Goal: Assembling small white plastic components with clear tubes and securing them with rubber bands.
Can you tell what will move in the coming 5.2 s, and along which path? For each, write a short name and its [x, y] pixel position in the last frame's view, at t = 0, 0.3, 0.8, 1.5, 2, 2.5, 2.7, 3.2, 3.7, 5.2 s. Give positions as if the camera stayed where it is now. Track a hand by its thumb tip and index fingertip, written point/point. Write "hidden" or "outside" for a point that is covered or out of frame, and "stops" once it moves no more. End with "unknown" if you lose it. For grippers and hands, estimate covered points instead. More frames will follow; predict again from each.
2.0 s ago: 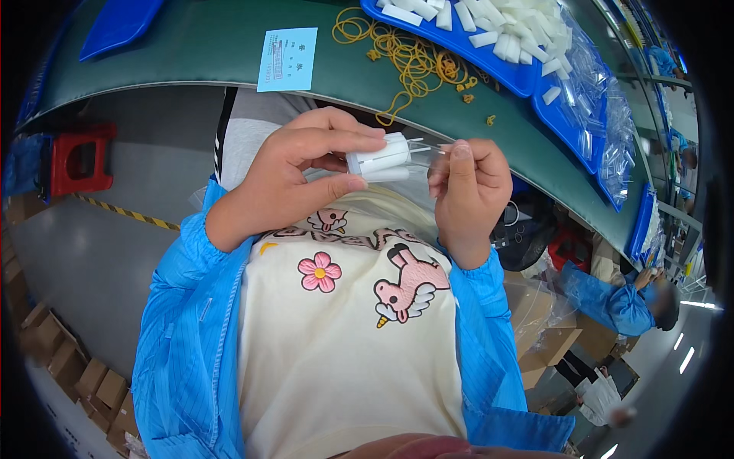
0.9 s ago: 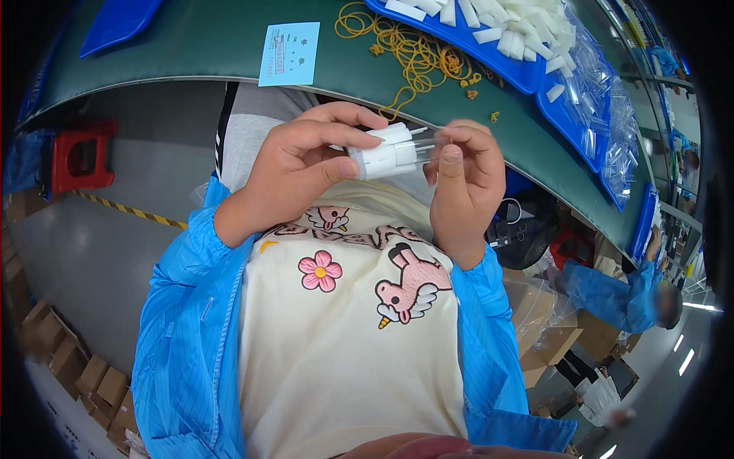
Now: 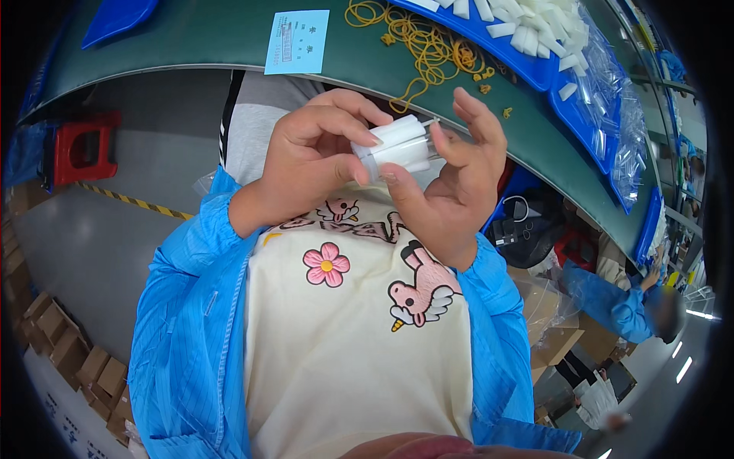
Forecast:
white cylindrical pronged assembly: [392, 147] [395, 147] [399, 160] [397, 162] [401, 168] [363, 130] [358, 127] [350, 122] [381, 119] [393, 146]
clear plastic tube: hidden hidden hidden hidden hidden hidden hidden hidden [584, 105] [460, 152]
left hand: [369, 185]/[372, 144] [363, 178]/[371, 141] [360, 158]/[367, 136] [358, 167]/[364, 146] [362, 177]/[367, 154] [317, 133]/[343, 96] [314, 118]/[346, 91] [302, 105]/[342, 80] [332, 117]/[357, 90] [368, 168]/[390, 138]
right hand: [383, 166]/[433, 137] [389, 167]/[441, 137] [413, 190]/[451, 165] [421, 196]/[443, 174] [421, 196]/[442, 180] [544, 130]/[566, 116] [572, 94]/[585, 95] [579, 117]/[588, 109] [583, 113]/[587, 107] [445, 172]/[480, 150]

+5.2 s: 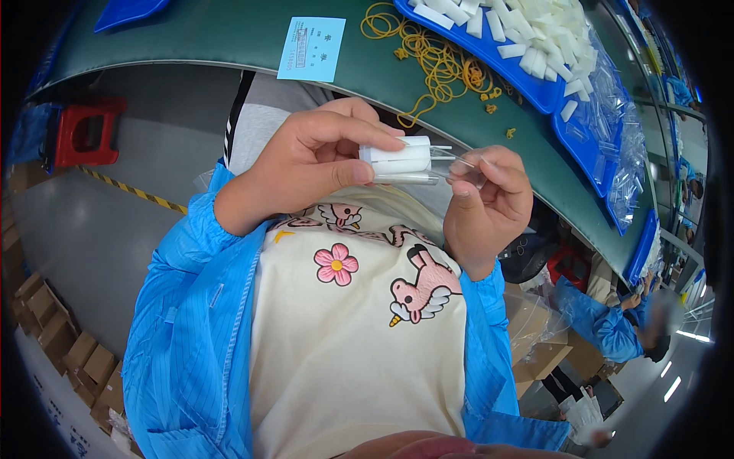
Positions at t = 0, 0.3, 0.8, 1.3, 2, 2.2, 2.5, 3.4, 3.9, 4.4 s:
white cylindrical pronged assembly: [397, 160] [390, 164] [388, 167] [384, 166] [396, 163] [379, 155] [356, 125] [393, 154] [388, 156] [376, 165]
clear plastic tube: [461, 169] [442, 170] [438, 172] [418, 177] [409, 173] hidden hidden hidden hidden hidden
clear plastic tube: hidden hidden hidden hidden hidden hidden hidden [493, 153] [448, 165] [428, 170]
left hand: [371, 180]/[394, 152] [367, 188]/[388, 157] [362, 189]/[396, 164] [353, 182]/[388, 159] [371, 196]/[385, 164] [345, 193]/[354, 156] [326, 142]/[335, 91] [361, 176]/[379, 134] [361, 188]/[379, 148] [349, 184]/[383, 159]
right hand: [446, 187]/[481, 168] [438, 190]/[471, 166] [435, 191]/[468, 168] [429, 204]/[456, 174] [406, 179]/[441, 158] [387, 176]/[419, 149] [566, 135]/[579, 122] [509, 171]/[520, 148] [458, 185]/[476, 161] [441, 182]/[459, 163]

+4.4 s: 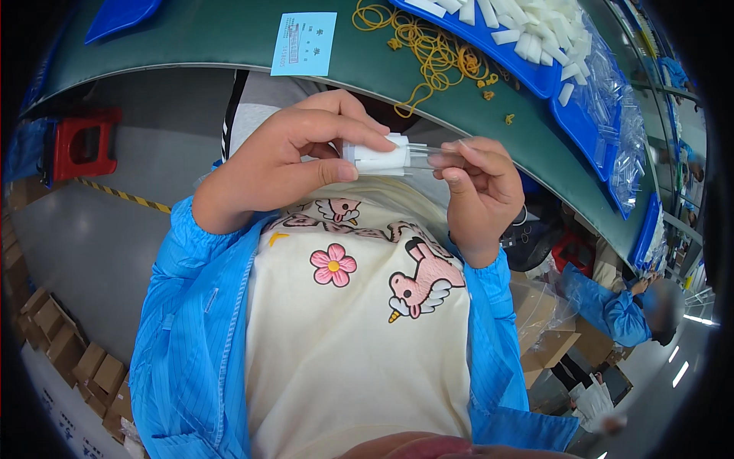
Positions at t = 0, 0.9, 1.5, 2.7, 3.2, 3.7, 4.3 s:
white cylindrical pronged assembly: [376, 156] [369, 163] [387, 156] [381, 178] [383, 174] [328, 110] [361, 128]
clear plastic tube: [429, 160] [418, 168] [424, 155] [390, 184] hidden hidden hidden
left hand: [349, 177]/[383, 150] [342, 187]/[381, 161] [365, 182]/[393, 154] [341, 160]/[367, 154] [343, 163]/[366, 157] [284, 119]/[303, 70] [317, 123]/[339, 97]
right hand: [443, 171]/[460, 151] [435, 182]/[450, 159] [434, 170]/[455, 145] [413, 206]/[425, 192] [417, 199]/[427, 186] [616, 145]/[627, 140] [603, 137]/[608, 136]

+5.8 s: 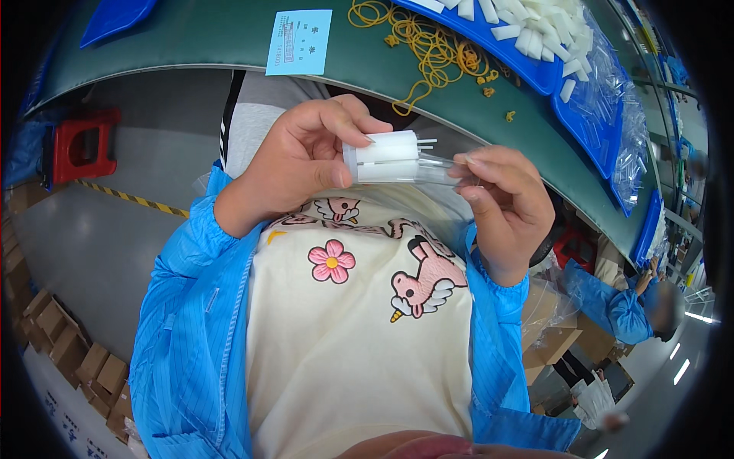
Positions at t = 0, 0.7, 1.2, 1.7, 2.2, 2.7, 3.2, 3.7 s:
white cylindrical pronged assembly: [382, 157] [375, 162] [383, 163] [383, 168] [380, 158] [338, 105] [386, 137] [387, 156]
clear plastic tube: [442, 172] [428, 171] [431, 167] [408, 173] [391, 167] hidden hidden hidden
clear plastic tube: hidden hidden hidden hidden hidden hidden [538, 141] [452, 163]
left hand: [348, 191]/[358, 146] [352, 188]/[380, 157] [360, 189]/[391, 157] [352, 217]/[383, 165] [338, 213]/[360, 156] [303, 120]/[314, 66] [354, 159]/[378, 117] [359, 195]/[380, 145]
right hand: [459, 192]/[472, 166] [443, 190]/[454, 166] [440, 183]/[455, 155] [409, 182]/[444, 156] [393, 183]/[418, 151] [590, 136]/[597, 129] [548, 159]/[555, 135] [462, 180]/[475, 143]

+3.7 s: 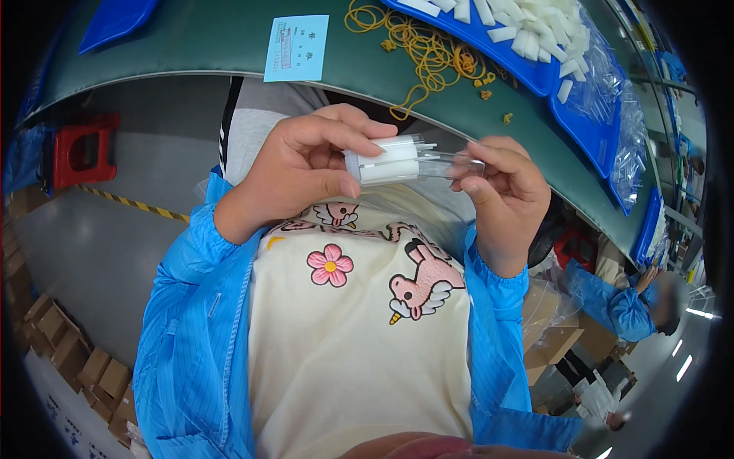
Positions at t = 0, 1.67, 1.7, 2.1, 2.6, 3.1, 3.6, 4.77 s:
white cylindrical pronged assembly: [384, 161] [383, 169] [384, 167] [379, 161] [357, 135] [325, 143] [361, 170] [381, 164]
clear plastic tube: [450, 166] [419, 169] [417, 168] [410, 156] hidden hidden hidden hidden
yellow rubber band: hidden hidden hidden hidden hidden [419, 107] [413, 153] [358, 170]
left hand: [358, 200]/[378, 150] [367, 202]/[394, 168] [369, 200]/[396, 163] [353, 205]/[384, 150] [331, 160]/[346, 72] [348, 176]/[358, 112] [377, 214]/[402, 169] [397, 195]/[406, 121]
right hand: [460, 183]/[472, 146] [426, 191]/[434, 161] [425, 185]/[435, 154] [420, 164]/[447, 137] [428, 143]/[447, 102] [423, 122]/[421, 109] [407, 157]/[404, 142] [456, 196]/[448, 152]

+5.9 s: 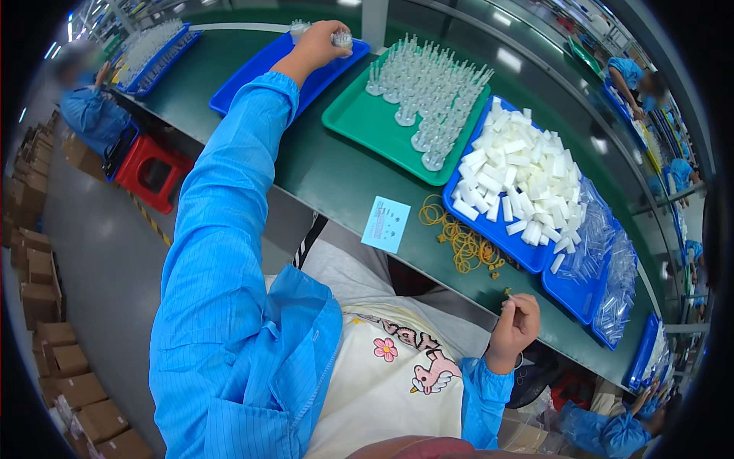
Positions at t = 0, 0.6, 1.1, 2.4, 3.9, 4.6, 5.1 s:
clear pronged plastic base: hidden hidden hidden [338, 86] [430, 285] [398, 252] [399, 254]
white plastic sleeve piece: hidden hidden hidden hidden [461, 299] [404, 261] [406, 266]
white plastic sleeve piece: hidden hidden hidden [467, 205] [467, 205] [466, 204] [483, 218]
left hand: [352, 53]/[350, 33] [352, 51]/[349, 33] [351, 53]/[341, 51] [332, 76]/[342, 64] [418, 300]/[430, 273] [385, 261]/[392, 236] [389, 268]/[399, 236]
right hand: [512, 303]/[514, 303] [508, 306]/[508, 306] [507, 307]/[508, 305] [534, 211]/[537, 202] [473, 309]/[478, 300] [479, 218]/[484, 206] [489, 229]/[489, 216]

